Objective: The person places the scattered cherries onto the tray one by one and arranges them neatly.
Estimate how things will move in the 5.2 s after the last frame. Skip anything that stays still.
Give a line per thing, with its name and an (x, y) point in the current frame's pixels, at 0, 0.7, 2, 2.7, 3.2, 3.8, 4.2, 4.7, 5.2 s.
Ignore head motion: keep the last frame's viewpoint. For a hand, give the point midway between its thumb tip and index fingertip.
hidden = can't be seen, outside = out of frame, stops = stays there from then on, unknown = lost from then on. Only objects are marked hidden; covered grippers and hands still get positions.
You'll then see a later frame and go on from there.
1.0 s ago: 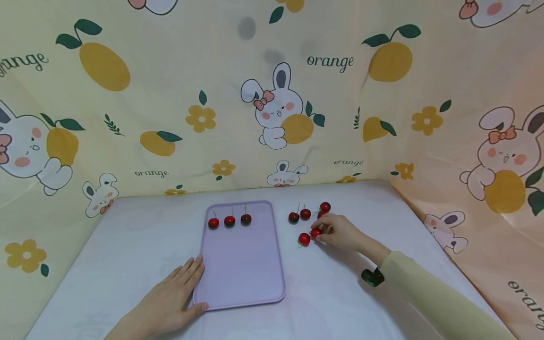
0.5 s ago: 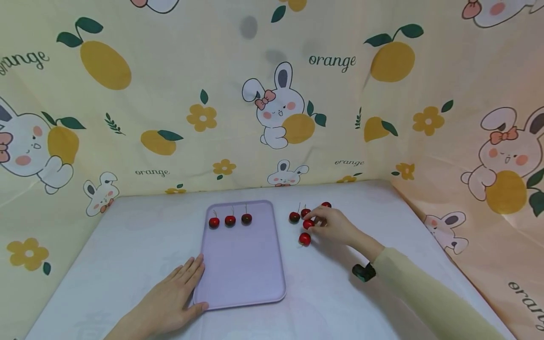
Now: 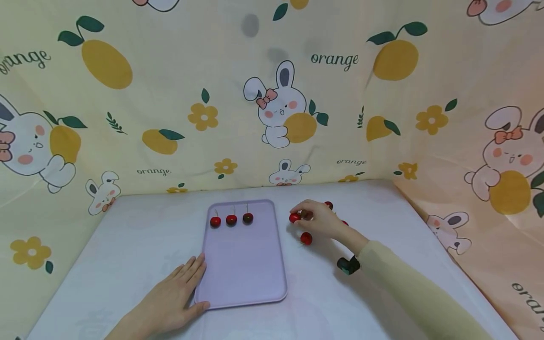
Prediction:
bright red cherry: (294, 218) (275, 212) (262, 216) stops
right hand: (298, 218) (279, 212) (267, 215) (266, 215) (268, 212) (292, 213) (307, 223) (311, 236) (310, 240)

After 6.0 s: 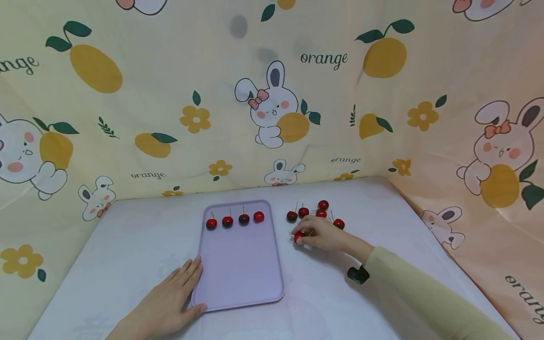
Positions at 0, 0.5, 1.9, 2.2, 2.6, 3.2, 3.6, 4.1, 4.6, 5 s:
red cherry: (299, 237) (282, 232) (229, 234) (222, 235) (215, 237) (211, 241) stops
right hand: (299, 238) (282, 234) (232, 236) (226, 236) (218, 239) (213, 243) (212, 244) (211, 245) (214, 235) (231, 223)

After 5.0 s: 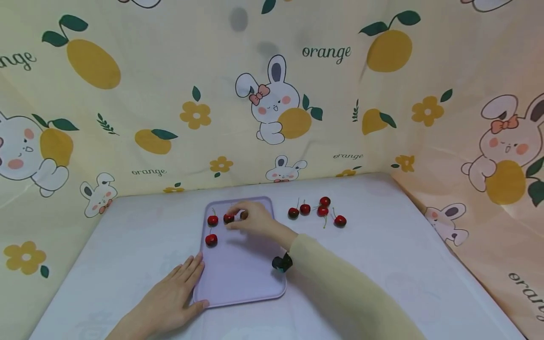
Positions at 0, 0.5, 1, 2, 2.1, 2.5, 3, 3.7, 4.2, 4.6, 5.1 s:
dark red cherry: (293, 213) (293, 213) (293, 213) (293, 214) (292, 214) (292, 213) (291, 213) (277, 211) (256, 216) (238, 224) (229, 232)
right hand: (232, 220) (267, 208) (292, 205) (296, 214) (296, 214) (295, 215) (296, 214) (282, 212) (260, 217) (242, 225) (233, 234)

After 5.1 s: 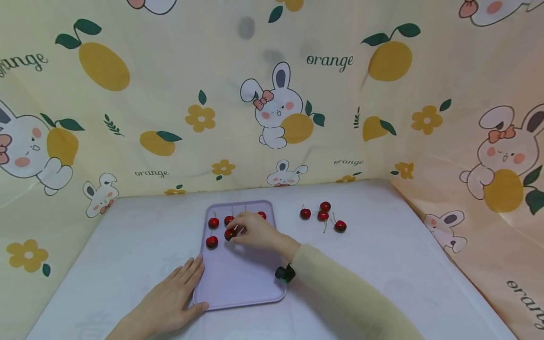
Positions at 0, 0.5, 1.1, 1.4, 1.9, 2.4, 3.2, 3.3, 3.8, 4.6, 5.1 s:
right hand: (234, 236) (233, 241) (231, 242) (231, 242) (234, 239) (256, 226) (299, 208) (302, 206) (311, 210) stops

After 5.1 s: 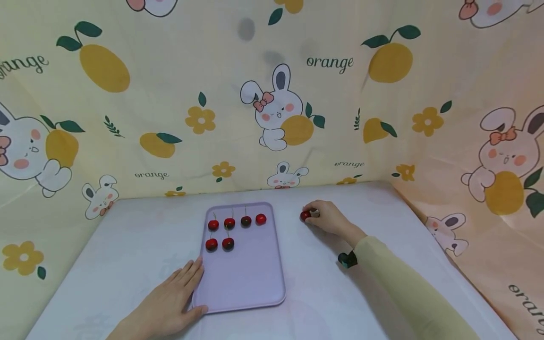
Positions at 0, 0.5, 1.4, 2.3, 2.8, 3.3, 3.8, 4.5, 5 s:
red cherry: (305, 215) (305, 213) (291, 210) (269, 215) (255, 224) (248, 233) (245, 238) stops
right hand: (309, 215) (309, 214) (296, 211) (272, 216) (259, 224) (252, 234) (249, 239) stops

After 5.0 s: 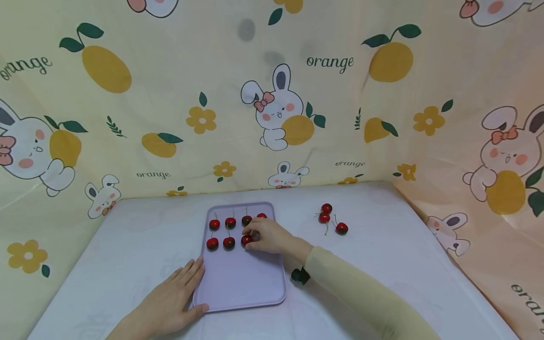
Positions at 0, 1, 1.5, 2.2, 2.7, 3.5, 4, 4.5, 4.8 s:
red cherry: (342, 229) (342, 229) (342, 229) (342, 229) (342, 229) (342, 229) (341, 229) (339, 225) (331, 222)
right hand: (250, 241) (279, 223) (304, 216) (337, 219) (344, 224) (346, 229) (345, 229) (342, 227) (334, 223)

